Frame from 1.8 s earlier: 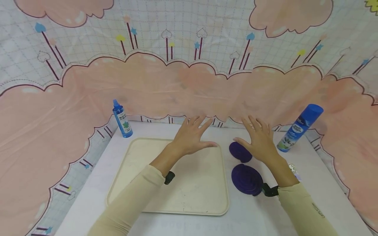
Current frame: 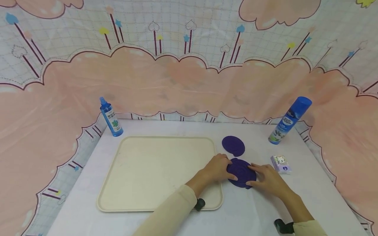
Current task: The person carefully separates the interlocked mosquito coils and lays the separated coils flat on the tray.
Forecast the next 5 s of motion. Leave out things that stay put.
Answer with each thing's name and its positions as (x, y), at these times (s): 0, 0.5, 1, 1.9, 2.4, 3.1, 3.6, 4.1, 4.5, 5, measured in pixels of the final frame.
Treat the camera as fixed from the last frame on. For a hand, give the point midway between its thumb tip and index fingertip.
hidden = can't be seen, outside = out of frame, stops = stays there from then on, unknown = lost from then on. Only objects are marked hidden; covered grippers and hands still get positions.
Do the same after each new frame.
purple spiral mosquito coil: (242, 173) (241, 173) (241, 171) (240, 170) (240, 167) (229, 153) (213, 142) (200, 129) (194, 126) (192, 128)
purple spiral mosquito coil: (242, 173) (241, 173) (241, 171) (240, 170) (240, 167) (229, 153) (213, 142) (200, 129) (194, 126) (192, 128)
left hand: (230, 171) (229, 171) (229, 171) (226, 170) (225, 166) (214, 154) (199, 142) (186, 130) (179, 127) (175, 129)
right hand: (243, 174) (243, 175) (243, 172) (243, 173) (243, 169) (233, 155) (218, 143) (205, 131) (202, 126) (200, 128)

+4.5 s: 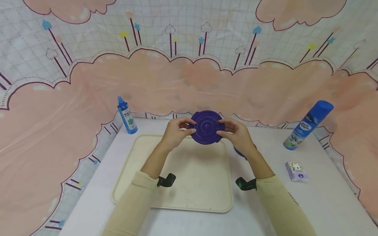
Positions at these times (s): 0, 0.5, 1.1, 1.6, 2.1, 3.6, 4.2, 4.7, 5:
purple spiral mosquito coil: (206, 127) (203, 129) (203, 130) (203, 130) (203, 131) (203, 139) stops
purple spiral mosquito coil: (206, 127) (203, 129) (203, 130) (204, 130) (203, 131) (203, 138) stops
right hand: (214, 128) (212, 129) (212, 129) (213, 127) (213, 132) (211, 139) stops

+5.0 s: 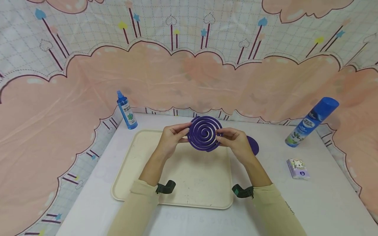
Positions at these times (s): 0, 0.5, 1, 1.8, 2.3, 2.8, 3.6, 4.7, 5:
purple spiral mosquito coil: (204, 134) (203, 133) (190, 124) (165, 128) (162, 141) (162, 145) stops
purple spiral mosquito coil: (206, 133) (209, 128) (218, 122) (212, 133) (201, 145) (197, 146) (198, 146) stops
left hand: (186, 127) (185, 127) (173, 123) (151, 128) (149, 140) (149, 145) stops
right hand: (213, 135) (215, 133) (223, 126) (216, 135) (204, 145) (201, 148) stops

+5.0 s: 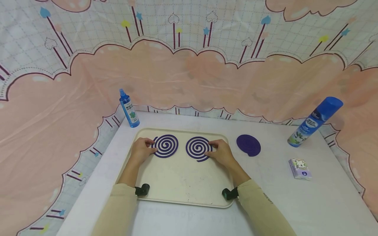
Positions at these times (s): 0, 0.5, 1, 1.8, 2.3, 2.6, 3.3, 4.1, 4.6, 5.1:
left hand: (151, 146) (151, 142) (164, 138) (205, 139) (230, 137) (237, 138) (239, 142) stops
right hand: (203, 148) (205, 145) (228, 142) (254, 145) (256, 145) (255, 144) stops

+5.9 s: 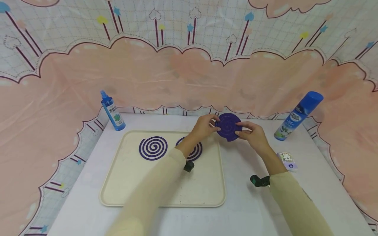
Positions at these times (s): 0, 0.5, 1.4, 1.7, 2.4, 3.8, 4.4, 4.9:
purple spiral mosquito coil: (229, 127) (215, 119) (187, 109) (187, 123) (190, 141) stops
purple spiral mosquito coil: (229, 127) (215, 119) (187, 109) (187, 123) (190, 141) stops
left hand: (216, 125) (200, 118) (173, 116) (173, 130) (174, 139) stops
right hand: (232, 128) (220, 120) (198, 117) (196, 127) (198, 138) stops

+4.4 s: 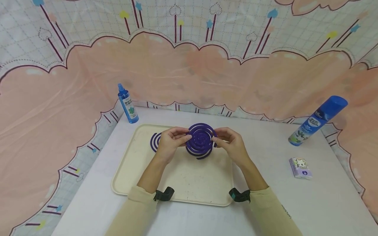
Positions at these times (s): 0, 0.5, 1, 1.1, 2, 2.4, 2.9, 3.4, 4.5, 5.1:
purple spiral mosquito coil: (201, 140) (201, 139) (202, 139) (202, 139) (201, 136) (200, 136) (197, 133) (172, 128) (157, 167) (158, 169)
purple spiral mosquito coil: (201, 139) (202, 138) (202, 138) (202, 138) (202, 136) (204, 134) (211, 129) (219, 132) (201, 171) (199, 175)
left hand: (185, 135) (187, 134) (186, 133) (186, 133) (185, 133) (184, 132) (181, 132) (158, 131) (144, 167) (146, 170)
right hand: (209, 135) (208, 138) (209, 137) (209, 137) (209, 137) (209, 137) (214, 133) (223, 134) (203, 171) (202, 176)

